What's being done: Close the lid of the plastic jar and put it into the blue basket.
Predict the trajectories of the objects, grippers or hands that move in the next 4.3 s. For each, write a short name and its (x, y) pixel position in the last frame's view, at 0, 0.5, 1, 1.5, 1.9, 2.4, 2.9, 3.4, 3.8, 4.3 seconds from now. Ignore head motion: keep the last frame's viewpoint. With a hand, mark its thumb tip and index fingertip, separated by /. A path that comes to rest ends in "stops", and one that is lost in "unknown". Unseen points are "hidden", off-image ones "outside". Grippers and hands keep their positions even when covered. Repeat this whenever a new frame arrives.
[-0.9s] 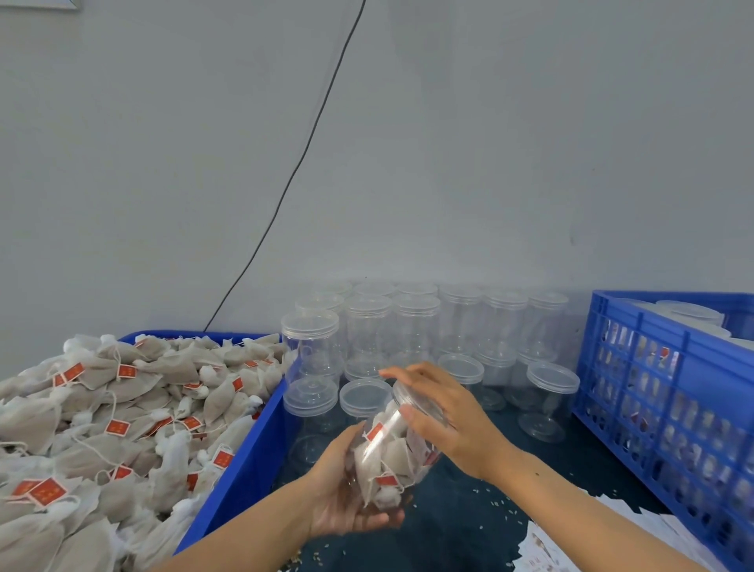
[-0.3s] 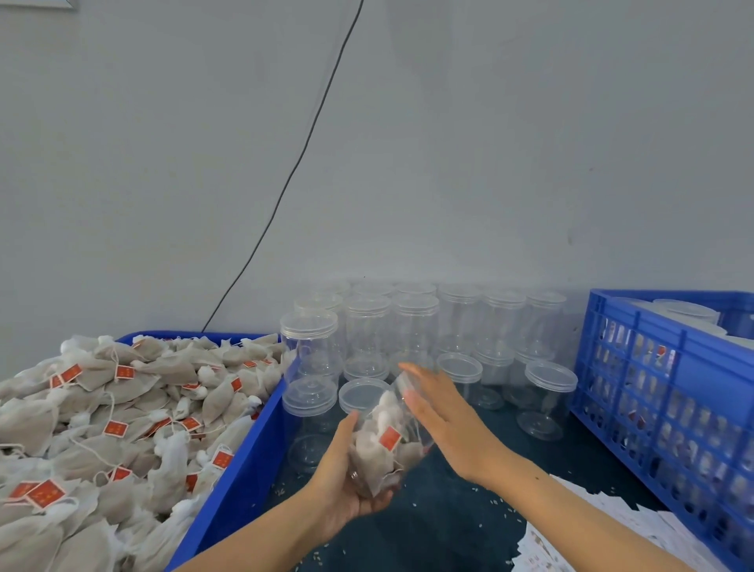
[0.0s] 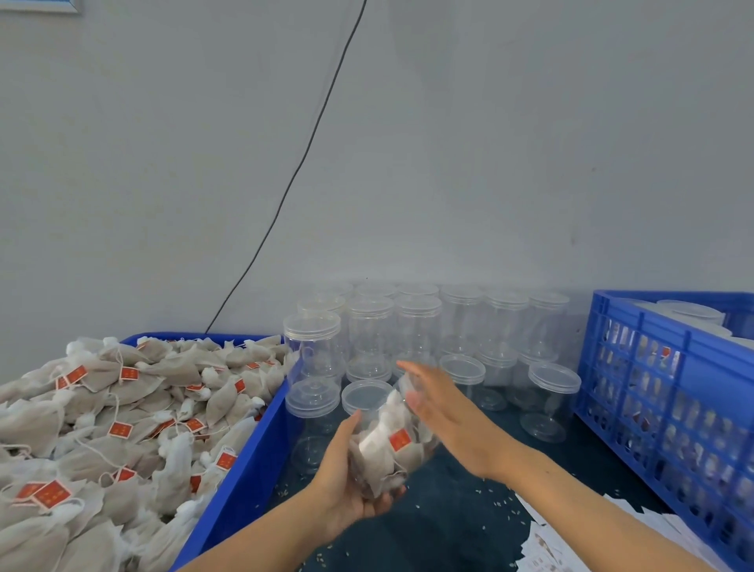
clear plastic jar of tea bags: (392, 443) (388, 444) (381, 440) (378, 407) (412, 450) (496, 429) (748, 346) outside outside outside
clear plastic screw lid: (421, 401) (413, 403) (406, 403) (389, 358) (414, 397) (492, 372) (751, 276) outside outside outside
left hand: (371, 415)/(398, 450) (370, 415)/(405, 458) (359, 410)/(388, 439) (342, 402)/(389, 420) (385, 411)/(383, 384) (519, 429)/(489, 377) outside/(725, 286) outside outside outside
right hand: (408, 387)/(395, 360) (394, 402)/(381, 364) (388, 386)/(385, 368) (384, 393)/(416, 357) (388, 458)/(416, 413) (482, 446)/(493, 387) (734, 356)/(732, 304) outside outside outside

